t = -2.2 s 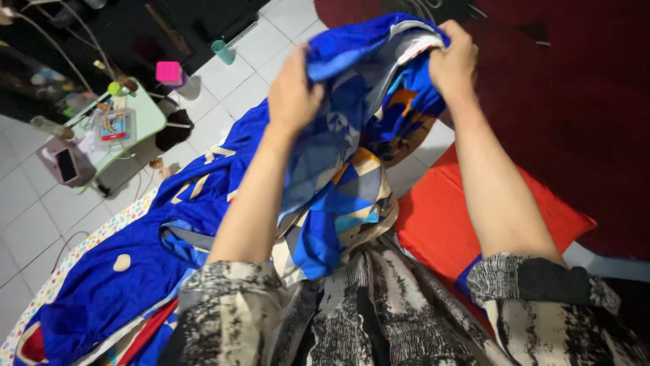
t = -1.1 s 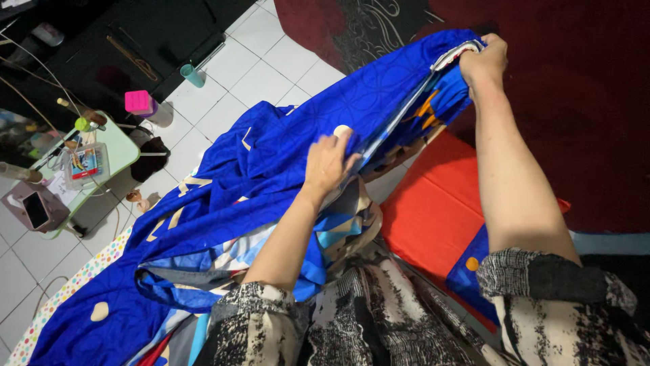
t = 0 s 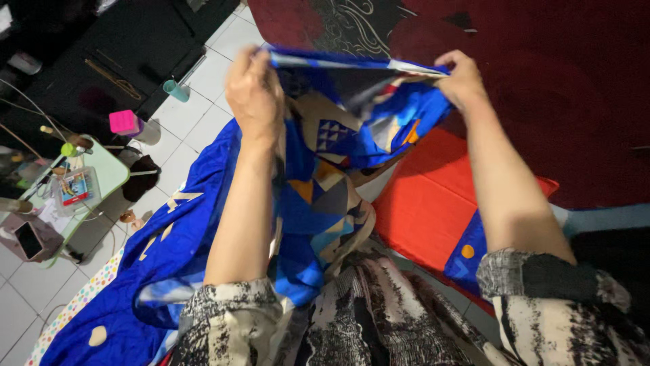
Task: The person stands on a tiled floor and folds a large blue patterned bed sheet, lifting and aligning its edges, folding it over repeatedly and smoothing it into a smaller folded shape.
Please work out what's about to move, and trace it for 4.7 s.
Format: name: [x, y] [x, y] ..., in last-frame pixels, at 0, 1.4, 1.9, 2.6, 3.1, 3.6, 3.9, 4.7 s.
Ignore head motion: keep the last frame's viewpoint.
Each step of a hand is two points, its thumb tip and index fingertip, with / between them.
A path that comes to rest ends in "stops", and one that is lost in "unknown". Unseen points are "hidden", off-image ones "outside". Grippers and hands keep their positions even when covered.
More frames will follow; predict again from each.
blue geometric patterned bed sheet: [279, 193] [217, 225] [200, 234] [217, 219] [215, 229] [222, 236] [225, 245] [208, 219]
left hand: [287, 90]/[287, 87] [337, 116]/[338, 60] [243, 68]/[237, 44] [294, 140]/[289, 130] [283, 126]/[241, 98] [288, 139]/[290, 135] [292, 141]/[292, 136] [265, 92]/[260, 82]
right hand: [431, 77]/[441, 61] [351, 95]/[346, 80] [371, 107]/[372, 101] [351, 122]/[354, 115] [324, 122]/[333, 112] [311, 120]/[302, 111] [309, 123]/[315, 124] [359, 82]/[353, 77]

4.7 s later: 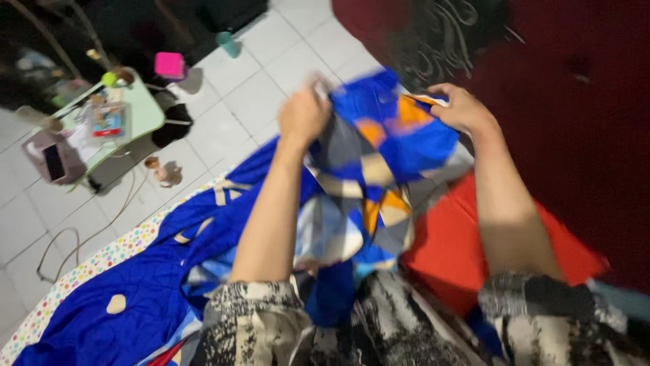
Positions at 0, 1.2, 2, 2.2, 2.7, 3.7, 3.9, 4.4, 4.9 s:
blue geometric patterned bed sheet: [239, 229] [256, 193] [264, 205] [268, 209] [242, 219] [247, 166] [248, 173] [268, 197] [283, 211]
left hand: [326, 105]/[323, 92] [356, 38]/[343, 11] [455, 130]/[459, 88] [396, 130]/[398, 91] [368, 112]/[375, 108] [385, 78]/[394, 61] [395, 100]/[392, 63] [453, 191]/[453, 167] [476, 198]/[465, 164]
right hand: [430, 111]/[423, 103] [532, 111]/[507, 93] [464, 99]/[468, 92] [505, 76]/[493, 73] [519, 151]/[507, 137] [454, 224]/[451, 220] [482, 201]/[474, 198] [493, 178]/[490, 168] [461, 178]/[452, 179]

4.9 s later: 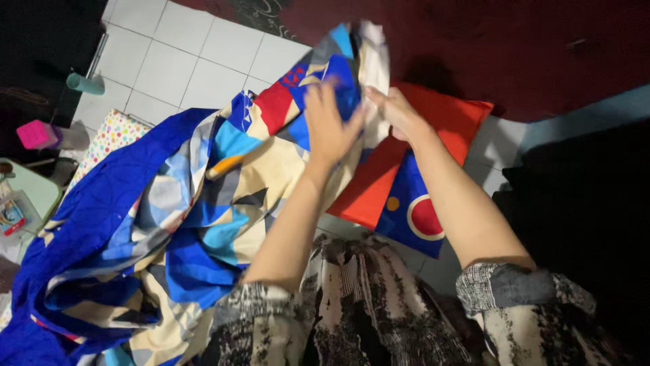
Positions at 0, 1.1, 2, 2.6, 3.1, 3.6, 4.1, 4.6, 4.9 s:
blue geometric patterned bed sheet: [193, 208] [171, 226] [168, 221] [184, 207] [175, 247] [156, 280] [167, 263] [178, 274] [186, 283]
left hand: [365, 115]/[338, 85] [294, 121]/[293, 110] [283, 103]/[259, 76] [383, 115]/[378, 100] [293, 154]/[280, 136] [200, 231]/[133, 237] [171, 199]/[167, 190] [159, 220]/[138, 208] [151, 261]/[98, 257]
right hand: [365, 96]/[361, 101] [398, 105]/[396, 114] [473, 72]/[468, 60] [389, 98]/[384, 96] [301, 115]/[292, 102] [187, 202]/[129, 169] [133, 103]/[135, 102] [176, 186]/[121, 158] [130, 226]/[109, 218]

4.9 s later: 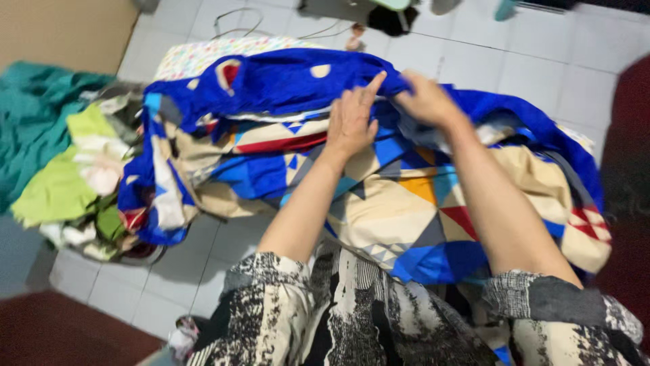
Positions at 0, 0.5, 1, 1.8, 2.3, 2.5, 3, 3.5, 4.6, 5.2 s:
blue geometric patterned bed sheet: [350, 163] [344, 175] [355, 158] [343, 152] [334, 145] [346, 144] [380, 138] [401, 137] [429, 152] [459, 169]
left hand: [368, 124]/[374, 78] [265, 101]/[265, 101] [290, 45]/[290, 11] [213, 92]/[205, 83] [191, 92]/[145, 61] [210, 143]/[158, 118] [180, 95]/[175, 91] [326, 143]/[328, 116] [550, 183]/[595, 158] [620, 154]/[648, 112]
right hand: [398, 93]/[401, 69] [420, 105]/[423, 92] [421, 70]/[431, 48] [361, 28]/[357, 27] [324, 14]/outside [298, 65]/[294, 51] [279, 104]/[274, 98] [347, 144]/[350, 127] [596, 234]/outside outside

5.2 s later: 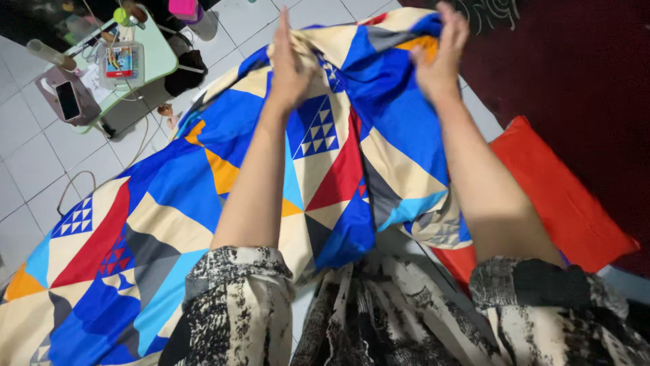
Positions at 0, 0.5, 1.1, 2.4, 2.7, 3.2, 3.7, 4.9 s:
blue geometric patterned bed sheet: [244, 173] [201, 182] [179, 185] [201, 203] [194, 226] [170, 233] [191, 217] [169, 194]
left hand: [310, 68]/[287, 24] [316, 139]/[316, 130] [334, 215]/[331, 212] [310, 215]/[322, 196] [373, 264]/[344, 230] [355, 197]/[362, 174] [371, 206]/[357, 189] [393, 189]/[380, 160]
right hand: [413, 56]/[425, 22] [369, 106]/[367, 105] [384, 180]/[384, 195] [466, 153]/[444, 131] [443, 162]/[432, 152] [468, 161]/[452, 144] [546, 152]/[520, 129] [393, 194]/[398, 171]

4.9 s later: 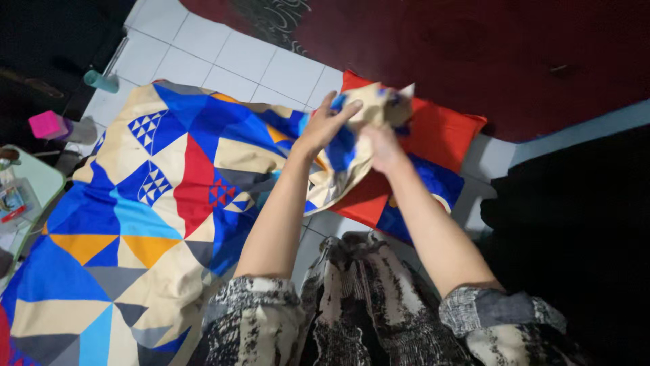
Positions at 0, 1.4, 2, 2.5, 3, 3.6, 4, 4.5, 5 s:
blue geometric patterned bed sheet: [173, 213] [190, 210] [187, 207] [175, 218] [179, 207] [178, 216] [200, 212] [210, 215] [193, 211]
left hand: [356, 121]/[338, 107] [335, 106]/[335, 91] [351, 145]/[346, 132] [363, 156]/[373, 143] [406, 177]/[420, 151] [383, 172]/[373, 144] [348, 147]/[343, 123] [397, 172]/[388, 148] [363, 101]/[346, 93]
right hand: [361, 130]/[357, 111] [470, 74]/[464, 70] [504, 72]/[506, 81] [435, 93]/[433, 101] [423, 120]/[424, 121] [426, 94]/[413, 94] [491, 40]/[469, 40] [486, 66]/[463, 61] [373, 142]/[356, 127]

